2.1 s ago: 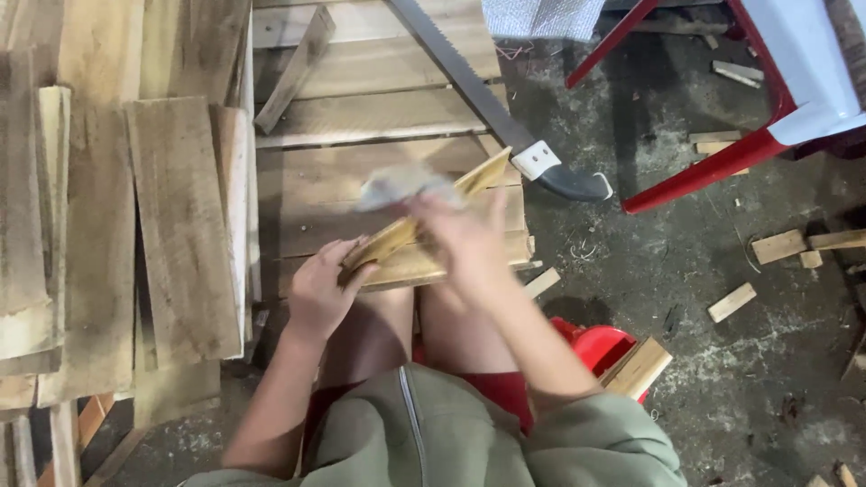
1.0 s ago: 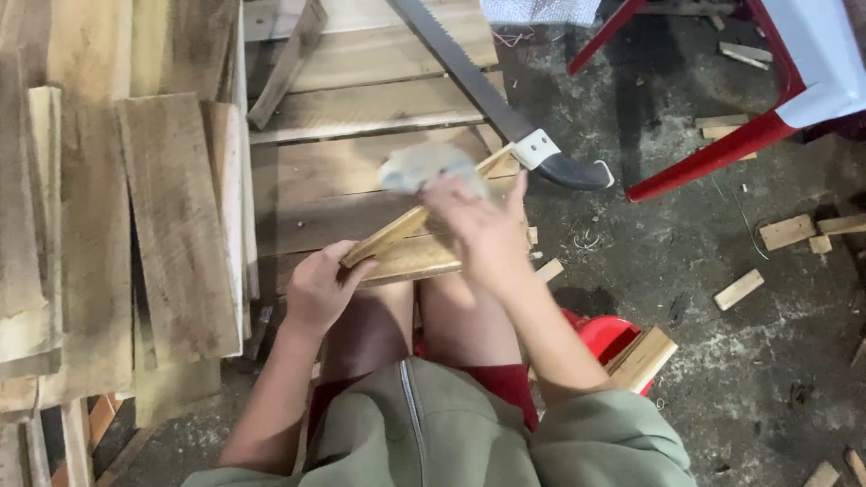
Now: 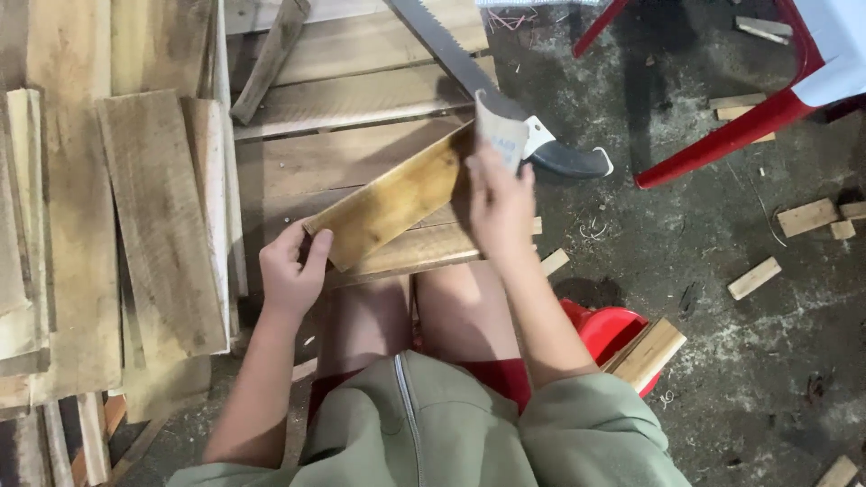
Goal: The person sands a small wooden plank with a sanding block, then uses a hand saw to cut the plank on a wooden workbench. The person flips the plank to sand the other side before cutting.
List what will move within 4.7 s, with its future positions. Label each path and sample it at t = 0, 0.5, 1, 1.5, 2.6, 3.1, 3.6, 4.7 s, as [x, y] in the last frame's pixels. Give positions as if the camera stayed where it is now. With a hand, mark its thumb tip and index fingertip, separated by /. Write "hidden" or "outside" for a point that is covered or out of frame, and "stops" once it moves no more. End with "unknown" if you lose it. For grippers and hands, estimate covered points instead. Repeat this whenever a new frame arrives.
short golden-brown wooden plank: [396, 198] [365, 209] [375, 195] [360, 208] [185, 200] [130, 245] stops
piece of sandpaper: [501, 135] [405, 171] [385, 192] [437, 144] [465, 147] [459, 145] [347, 133] [137, 203]
hand saw with black handle: [476, 81] [476, 81] [476, 81] [476, 81] [476, 81] [476, 81] [476, 81] [432, 73]
left hand: [325, 233]/[326, 225] [300, 229]/[315, 218] [306, 228]/[316, 241] [308, 231]/[313, 247] [184, 288]/[196, 277] [117, 349]/[12, 348] [286, 362]/[294, 337] [304, 77]/[258, 33]
right hand: [477, 179]/[475, 156] [426, 205]/[404, 186] [404, 226]/[382, 209] [450, 185]/[430, 173] [472, 184]/[468, 173] [464, 182]/[461, 174] [371, 185]/[350, 155] [489, 177]/[520, 153]

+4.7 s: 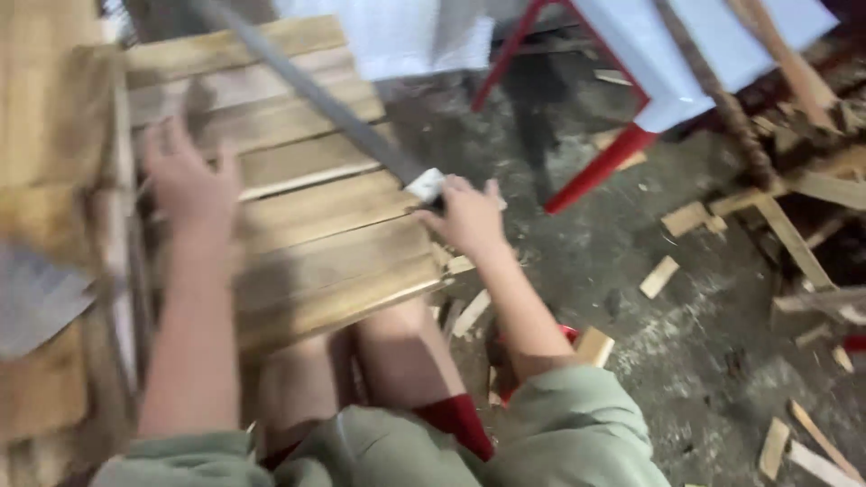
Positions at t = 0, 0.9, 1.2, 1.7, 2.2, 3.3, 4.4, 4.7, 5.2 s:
hand saw with black handle: [355, 129] [443, 132] [487, 158] [461, 184] [447, 177] [453, 186] [450, 197] [454, 199] [458, 202]
narrow grey-brown wood strip: [189, 115] [314, 161] [401, 204] [416, 207] [408, 208] [400, 206] [394, 207] [407, 203] [406, 206]
left hand: [227, 147]/[177, 113] [331, 174]/[312, 158] [398, 223]/[389, 199] [425, 220]/[418, 193] [424, 217]/[421, 188] stops
right hand: [417, 215]/[441, 191] [465, 224]/[470, 228] [503, 262]/[509, 275] [480, 295]/[486, 308] [464, 285]/[472, 297] [470, 290]/[478, 300] [468, 315]/[473, 318] [469, 311]/[470, 311] [466, 308]/[470, 315]

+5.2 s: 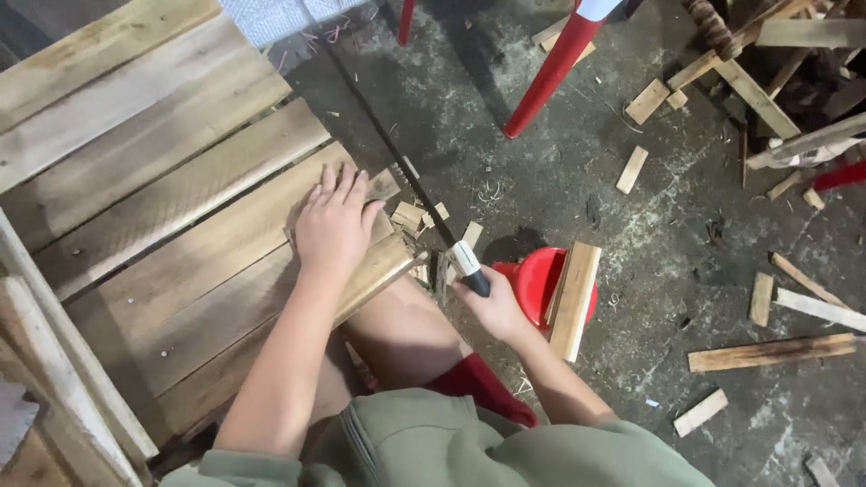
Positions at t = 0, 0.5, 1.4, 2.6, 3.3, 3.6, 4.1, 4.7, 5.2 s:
hand saw with black handle: [410, 176] [429, 212] [447, 229] [400, 173] [413, 176] [412, 175] [410, 195] [419, 192] [409, 185]
narrow grey-brown wood strip: [355, 200] [347, 201] [348, 199] [345, 206] [353, 203] [353, 200] [338, 207] [345, 203] [346, 207]
right hand: [451, 286]/[457, 290] [470, 319]/[476, 312] [492, 335]/[502, 334] [463, 284]/[472, 286] [456, 289]/[462, 300] [452, 286]/[457, 296] [451, 311]/[458, 307] [470, 311]/[474, 307] [456, 305]/[458, 299]

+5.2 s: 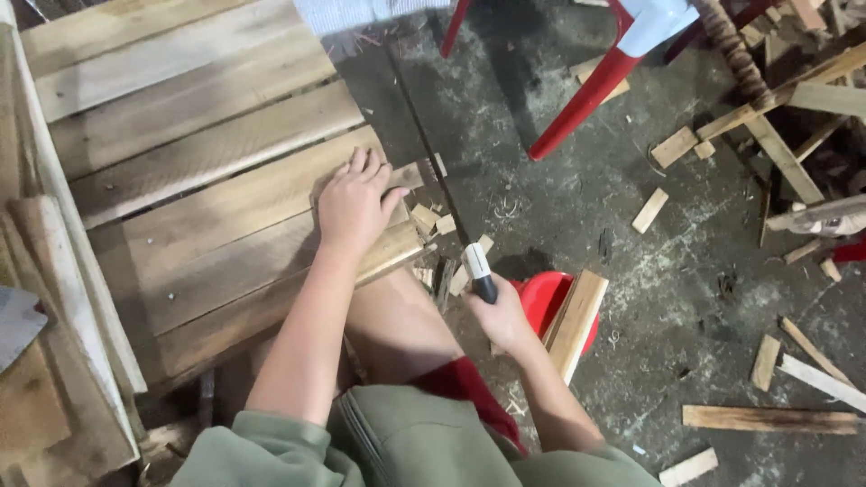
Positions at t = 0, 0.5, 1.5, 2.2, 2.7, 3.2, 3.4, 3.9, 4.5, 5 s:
hand saw with black handle: [440, 176] [432, 146] [429, 141] [424, 151] [447, 187] [440, 157] [439, 161] [459, 209] [461, 203] [444, 172]
right hand: [466, 299]/[469, 294] [458, 263]/[462, 268] [451, 256]/[460, 260] [447, 260]/[455, 259] [471, 305]/[476, 301] [462, 274]/[468, 272] [463, 276]/[468, 276] [484, 325]/[493, 325] [494, 322]/[499, 319] [470, 288]/[471, 283]

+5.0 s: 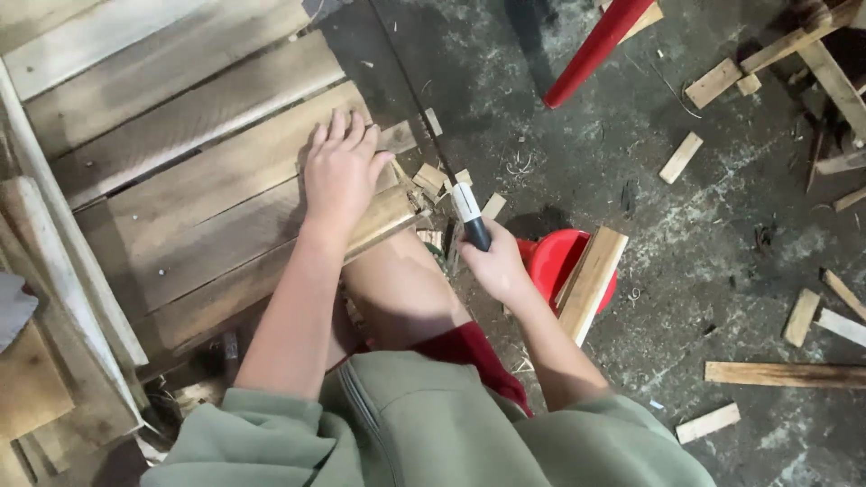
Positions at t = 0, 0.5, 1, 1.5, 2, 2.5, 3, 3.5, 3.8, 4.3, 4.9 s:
hand saw with black handle: [426, 124] [445, 149] [448, 164] [434, 133] [437, 133] [450, 175] [434, 127] [430, 133] [434, 130] stops
right hand: [459, 247]/[460, 242] [466, 275]/[470, 267] [469, 287]/[474, 283] [460, 269]/[467, 263] [462, 265]/[465, 257] [472, 296]/[477, 289] [460, 248]/[465, 242] [468, 258]/[470, 250] [467, 256]/[468, 250] [465, 248]/[467, 252] [470, 258]/[474, 257]

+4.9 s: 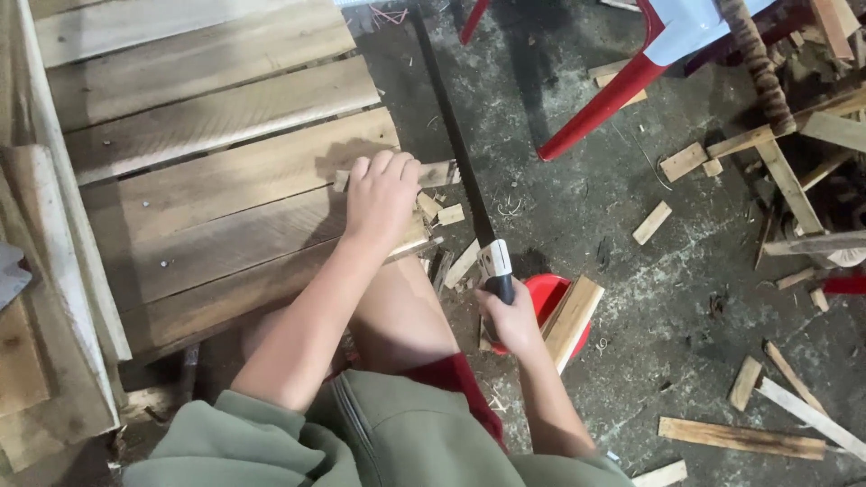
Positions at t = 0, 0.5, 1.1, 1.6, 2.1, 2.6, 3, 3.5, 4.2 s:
hand saw with black handle: [463, 165] [467, 179] [471, 182] [474, 205] [472, 203] [464, 189] [467, 198] [478, 209] [511, 197]
narrow grey-brown wood strip: [399, 177] [395, 188] [395, 193] [395, 204] [397, 205] [397, 205] [399, 205] [399, 205] [383, 184]
left hand: [420, 191]/[416, 167] [415, 193]/[406, 172] [425, 190]/[411, 181] [426, 201]/[425, 183] [426, 206]/[428, 185] [425, 205]/[424, 184] [425, 204]/[424, 187] [426, 205]/[426, 185] [400, 177]/[392, 172]
right hand: [479, 294]/[481, 293] [482, 298]/[485, 294] [492, 302]/[491, 298] [500, 323]/[500, 322] [494, 320]/[495, 321] [488, 308]/[490, 307] [487, 325]/[488, 322] [496, 326]/[496, 323] [500, 316]/[500, 310]

